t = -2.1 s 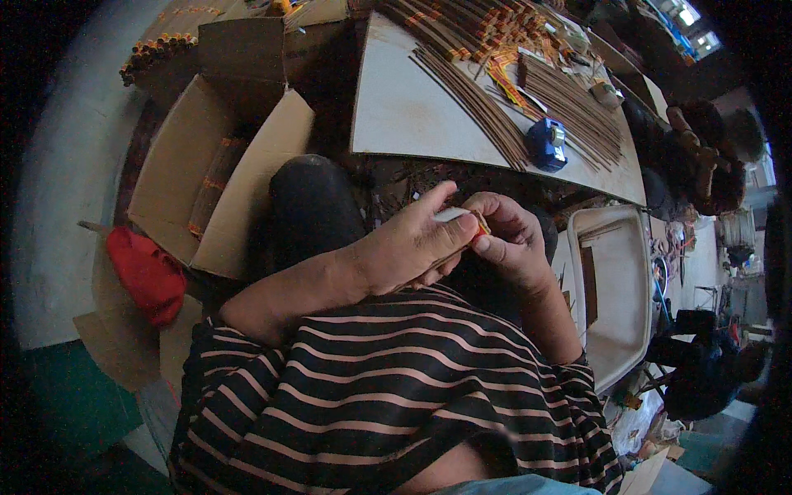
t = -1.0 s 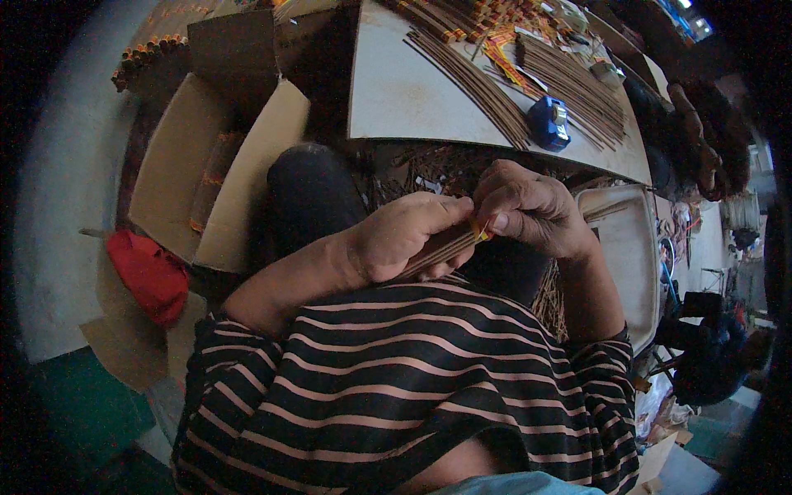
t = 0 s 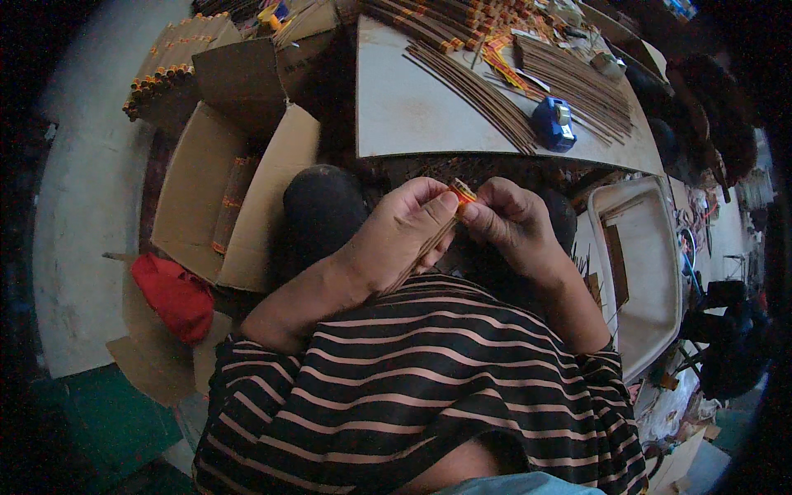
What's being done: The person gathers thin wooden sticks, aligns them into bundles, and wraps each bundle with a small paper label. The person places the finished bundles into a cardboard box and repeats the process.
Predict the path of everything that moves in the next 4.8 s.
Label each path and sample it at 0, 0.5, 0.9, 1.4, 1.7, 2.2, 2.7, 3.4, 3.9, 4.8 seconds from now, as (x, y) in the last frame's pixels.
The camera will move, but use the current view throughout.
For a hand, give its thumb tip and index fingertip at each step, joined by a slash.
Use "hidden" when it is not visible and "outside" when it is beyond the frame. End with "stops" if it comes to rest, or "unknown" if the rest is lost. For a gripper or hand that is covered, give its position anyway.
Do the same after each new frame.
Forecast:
bundle of thin brown sticks: (406, 270) (405, 267) (410, 269) (423, 266) (435, 249) (501, 138) (512, 140) (512, 139) (473, 136) (421, 225)
red and yellow paper label: (463, 197) (466, 204) (474, 203) (485, 211) (500, 186) (559, 80) (568, 93) (564, 92) (552, 81) (511, 132)
left hand: (453, 194)/(461, 207) (450, 191)/(471, 217) (462, 189)/(478, 212) (479, 212)/(484, 241) (501, 186)/(494, 210) (560, 72)/(560, 90) (569, 86)/(568, 104) (568, 82)/(565, 99) (553, 68)/(558, 95) (504, 122)/(512, 149)
right hand: (463, 211)/(474, 219) (467, 219)/(474, 200) (468, 224)/(476, 191) (478, 241)/(493, 202) (512, 197)/(503, 175) (567, 135)/(567, 146) (567, 134)/(566, 141) (555, 170)/(550, 176) (591, 129)/(591, 137) (515, 144)/(529, 151)

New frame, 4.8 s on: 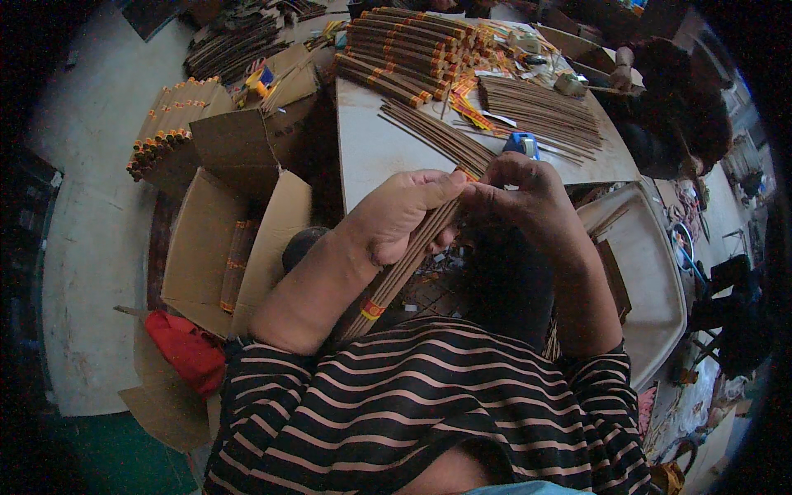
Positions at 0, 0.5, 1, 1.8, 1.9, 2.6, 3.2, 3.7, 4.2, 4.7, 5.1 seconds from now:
bundle of thin brown sticks: (398, 272) (401, 276) (403, 281) (405, 279) (404, 279) (412, 280) (413, 269) (379, 115) (388, 116) (522, 160) (414, 176)
red and yellow paper label: (465, 179) (465, 187) (467, 199) (465, 192) (464, 192) (464, 185) (465, 192) (332, 33) (351, 49) (651, 160) (456, 269)
left hand: (457, 172)/(469, 194) (456, 177)/(473, 202) (447, 179)/(476, 206) (450, 180)/(465, 208) (451, 181)/(466, 208) (443, 163)/(469, 204) (442, 166)/(473, 198) (380, 26)/(378, 31) (387, 53)/(375, 63) (393, 161)/(421, 171) (414, 112)/(389, 86)
right hand: (470, 189)/(485, 192) (471, 204)/(493, 196) (475, 212)/(481, 196) (475, 196)/(462, 178) (472, 194)/(461, 180) (457, 181)/(461, 181) (476, 197)/(464, 171) (492, 155)/(482, 149) (461, 183)/(452, 186) (477, 136)/(474, 130) (398, 201)/(408, 193)

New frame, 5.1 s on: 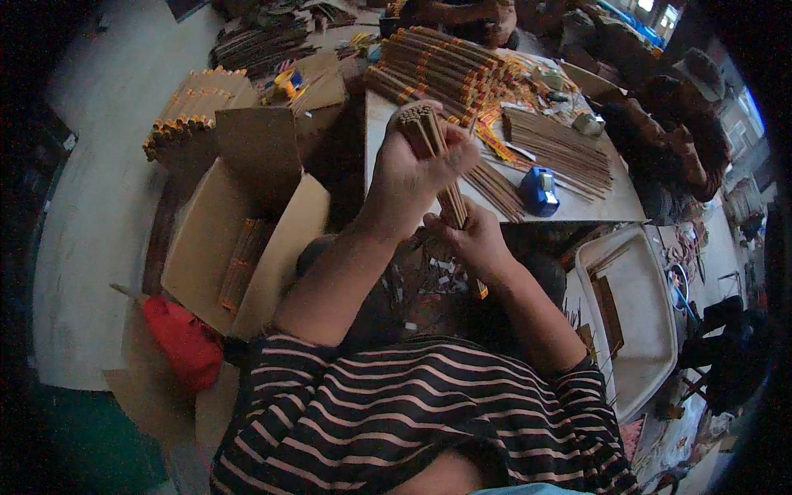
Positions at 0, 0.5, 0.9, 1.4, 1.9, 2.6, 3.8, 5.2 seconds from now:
bundle of thin brown sticks: (450, 198) (437, 208) (441, 204) (433, 173) (427, 134) (455, 151) (410, 322) (480, 294)
red and yellow paper label: (480, 290) (482, 305) (476, 313) (450, 254) (425, 202) hidden hidden hidden
left hand: (469, 141)/(442, 111) (428, 105)/(418, 105) (452, 111)/(442, 106) (471, 148)/(454, 141) (466, 92)/(464, 96) (479, 168)/(475, 127) (441, 267)/(445, 296) (492, 283)/(480, 306)
right hand: (428, 220)/(437, 213) (419, 230)/(433, 228) (413, 222)/(425, 216) (416, 215)/(423, 185) (402, 150)/(411, 121) (466, 150)/(481, 116) (452, 271)/(445, 260) (543, 309)/(538, 321)

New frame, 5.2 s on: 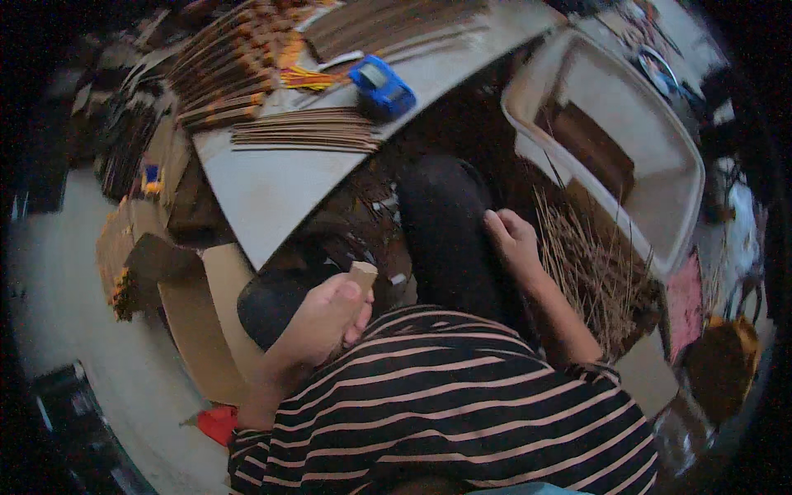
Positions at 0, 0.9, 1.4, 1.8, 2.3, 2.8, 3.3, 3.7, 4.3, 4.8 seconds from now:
bundle of thin brown sticks: (353, 295) (285, 296) (281, 294) (282, 294) (269, 317) (247, 340) (258, 360) (273, 381) (303, 367) (296, 361)
red and yellow paper label: hidden hidden (327, 59) (319, 68) (273, 115) (263, 279) (262, 317) (301, 292) (297, 303) (289, 299)
left hand: (354, 278)/(368, 300) (278, 253)/(301, 268) (273, 251)/(296, 264) (273, 253)/(297, 265) (252, 258)/(277, 270) (200, 271)/(226, 271) (206, 279)/(238, 281) (243, 304)/(271, 306) (296, 316)/(316, 301) (279, 314)/(314, 310)
right hand: (488, 215)/(491, 230) (334, 83)/(343, 69) (322, 53)/(335, 51) (327, 52)/(336, 47) (282, 99)/(290, 98) (311, 272)/(289, 267) (308, 314)/(274, 290) (306, 299)/(309, 291) (294, 310)/(310, 308) (294, 305)/(314, 300)

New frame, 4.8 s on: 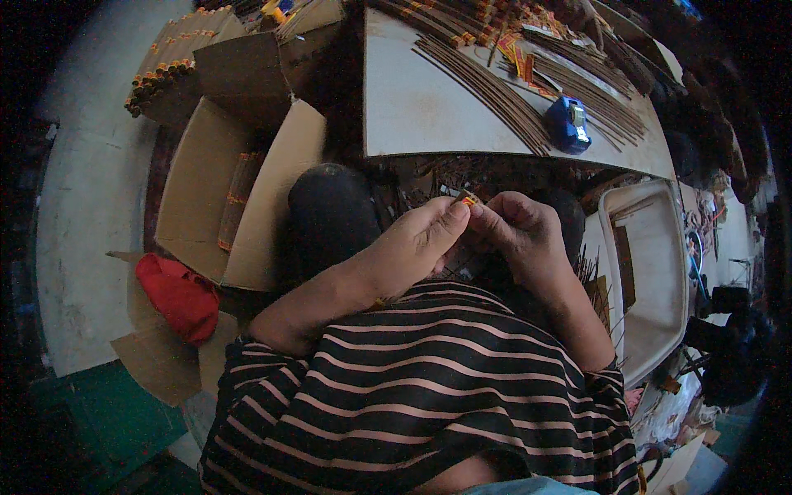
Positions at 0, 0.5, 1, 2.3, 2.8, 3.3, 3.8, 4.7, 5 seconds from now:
bundle of thin brown sticks: (415, 262) (428, 266) (437, 262) (449, 262) (454, 244) (463, 257) (466, 274) (461, 274) (460, 271)
red and yellow paper label: (467, 203) (473, 216) (481, 214) (483, 222) (482, 215) (493, 219) (496, 222) (503, 233) (503, 226)
left hand: (463, 207)/(473, 228) (459, 204)/(471, 235) (470, 203)/(476, 237) (474, 218)/(477, 228) (477, 220)/(475, 224) (489, 220)/(480, 189) (499, 230)/(478, 197) (496, 229)/(472, 201) (497, 225)/(467, 197)
right hand: (474, 211)/(477, 221) (477, 221)/(484, 235) (482, 220)/(488, 232) (485, 231)/(495, 225) (484, 227)/(485, 223) (496, 226)/(485, 218) (504, 247)/(491, 229) (498, 247)/(520, 249) (496, 241)/(519, 238)

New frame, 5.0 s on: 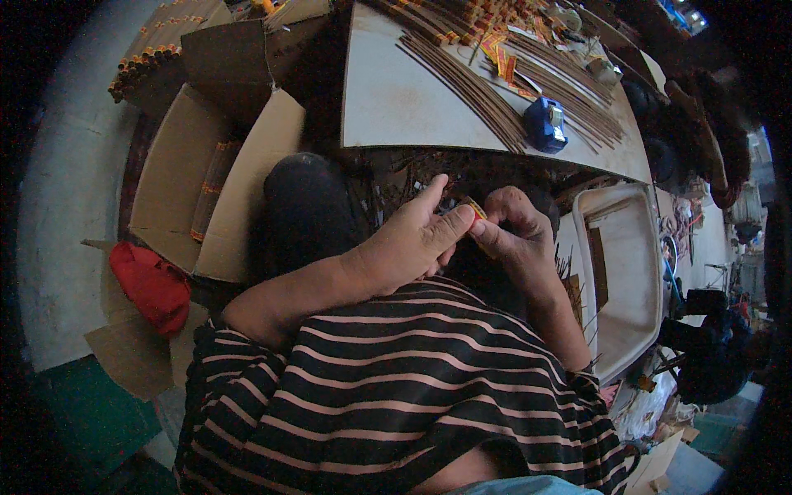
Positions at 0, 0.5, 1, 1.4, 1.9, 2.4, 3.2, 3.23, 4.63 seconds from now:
bundle of thin brown sticks: (433, 260) (444, 251) (451, 261) (447, 275) (436, 281) (431, 273) (415, 254) (415, 254) (425, 243)
red and yellow paper label: (476, 215) (468, 205) (477, 218) (489, 237) (480, 246) (478, 254) (465, 215) (465, 215) (472, 201)
left hand: (471, 213)/(442, 188) (469, 215)/(435, 178) (481, 230)/(446, 187) (488, 243)/(462, 202) (479, 245)/(471, 207) (461, 220)/(481, 221) (457, 207)/(448, 178) (458, 205)/(449, 178) (477, 207)/(474, 218)
right hand: (470, 230)/(492, 228) (475, 225)/(475, 226) (479, 239)/(470, 221) (489, 247)/(481, 236) (487, 254)/(479, 239) (499, 261)/(485, 244) (479, 236)/(487, 220) (473, 232)/(481, 220) (472, 221)/(480, 195)

